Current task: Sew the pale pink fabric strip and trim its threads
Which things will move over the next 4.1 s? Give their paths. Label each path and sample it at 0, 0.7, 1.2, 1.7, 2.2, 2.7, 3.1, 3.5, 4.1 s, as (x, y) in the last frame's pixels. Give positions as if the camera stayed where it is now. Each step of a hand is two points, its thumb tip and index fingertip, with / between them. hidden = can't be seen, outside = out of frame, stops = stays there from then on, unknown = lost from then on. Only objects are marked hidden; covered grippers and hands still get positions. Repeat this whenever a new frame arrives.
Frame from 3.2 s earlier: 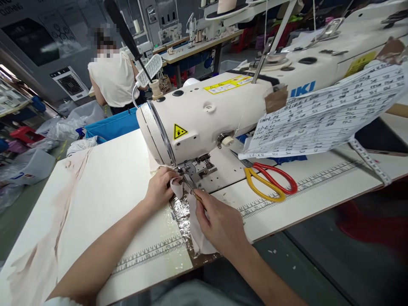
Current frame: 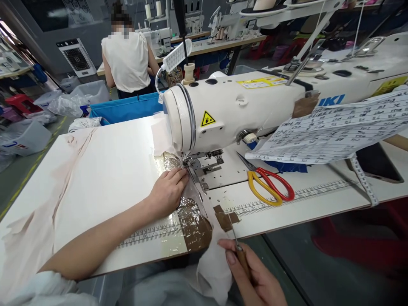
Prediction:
wooden-handled awl: hidden (223, 220) (218, 214) (212, 205) (209, 201) (197, 212) (211, 211) (200, 189) (199, 188)
pale pink fabric piece: (214, 238) (204, 224) (201, 221) (196, 217) (194, 212) (183, 219) (191, 210) (184, 197) (183, 197)
left hand: (181, 185)/(190, 176) (180, 179)/(190, 176) (182, 181)/(190, 178) (183, 182)/(190, 178) (182, 182)/(186, 173) (186, 180)/(184, 175) (181, 168)/(182, 172) stops

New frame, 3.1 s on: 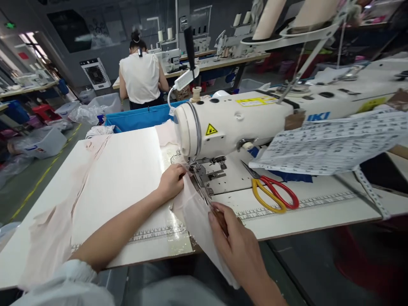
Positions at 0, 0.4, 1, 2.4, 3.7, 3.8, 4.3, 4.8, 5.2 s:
wooden-handled awl: (215, 212) (206, 193) (205, 193) (204, 192) (226, 230) (227, 230) (220, 219) (216, 214) (212, 212)
pale pink fabric piece: (196, 212) (190, 200) (189, 201) (190, 200) (205, 222) stops
left hand: (188, 174)/(188, 178) (188, 173)/(190, 176) (189, 172)/(190, 176) (191, 173)/(188, 176) (191, 192)/(198, 181) (191, 192)/(197, 182) (195, 193)/(198, 180) (198, 200)/(200, 184) (198, 202)/(201, 186)
right hand: (211, 215)/(208, 205) (210, 197)/(204, 189) (207, 194)/(202, 186) (207, 193)/(203, 187) (232, 236)/(222, 223) (232, 235)/(222, 223) (228, 224)/(218, 214) (224, 219)/(214, 209) (220, 215)/(210, 204)

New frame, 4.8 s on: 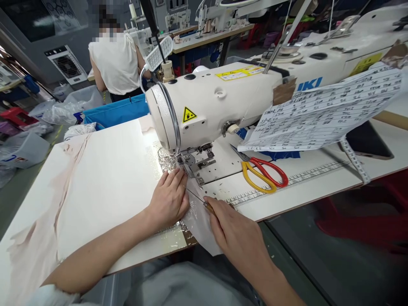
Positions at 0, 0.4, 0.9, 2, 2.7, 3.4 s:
wooden-handled awl: (207, 205) (203, 203) (193, 193) (224, 201) (224, 201) (220, 200)
pale pink fabric piece: (198, 214) (196, 216) (189, 206) (176, 167) (167, 160) (162, 154)
left hand: (188, 192)/(189, 175) (189, 194)/(190, 177) (182, 185)/(185, 170) (189, 192)/(188, 176) (190, 194)/(189, 177) (188, 191)/(187, 174)
right hand: (215, 209)/(205, 199) (211, 206)/(200, 195) (202, 195)/(194, 189) (222, 203)/(216, 196) (222, 203)/(216, 196) (216, 202)/(214, 190)

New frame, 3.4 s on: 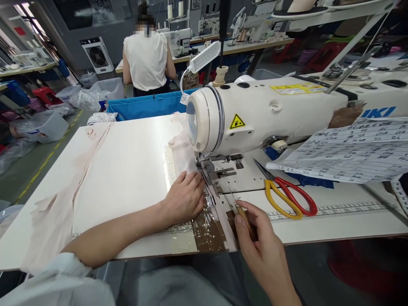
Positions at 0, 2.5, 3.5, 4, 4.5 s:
wooden-handled awl: (242, 214) hidden hidden hidden (259, 276)
pale pink fabric piece: (183, 155) (176, 142) stops
pale pink fabric piece: hidden (80, 188) (170, 198) (173, 201) (171, 204)
left hand: (206, 197)/(206, 180) (88, 208)/(96, 206) (158, 192)/(156, 179) (167, 186)/(159, 169) (165, 182)/(157, 161)

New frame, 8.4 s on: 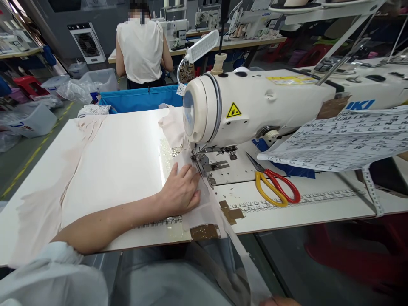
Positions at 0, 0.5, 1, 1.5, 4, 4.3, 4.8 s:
wooden-handled awl: hidden hidden (252, 262) (231, 240) (258, 255) (276, 261) outside
pale pink fabric piece: (207, 208) (209, 201) (209, 194) (204, 199) (203, 196) (218, 211) (227, 216)
left hand: (201, 190)/(201, 176) (205, 192)/(201, 177) (204, 189)/(200, 175) (188, 173)/(195, 168) (194, 177)/(195, 168) (194, 175)/(194, 169) (189, 165)/(192, 165)

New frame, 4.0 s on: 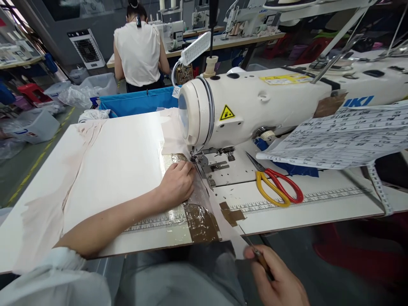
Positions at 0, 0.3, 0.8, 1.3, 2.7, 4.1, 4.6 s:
wooden-handled awl: (260, 258) (278, 263) outside (227, 196) (206, 181) hidden hidden
pale pink fabric piece: (203, 197) (217, 212) (226, 218) (213, 211) (199, 200) (216, 209) (218, 215)
left hand: (193, 179)/(194, 170) (193, 177)/(193, 170) (188, 167)/(191, 166) (191, 165)/(190, 168) (193, 165)/(192, 165) (192, 176)/(198, 172) (191, 182)/(200, 174)
right hand: (255, 260)/(247, 258) (258, 263)/(264, 274) (230, 298)/outside (229, 199)/(221, 193) (210, 185)/(204, 178) unknown

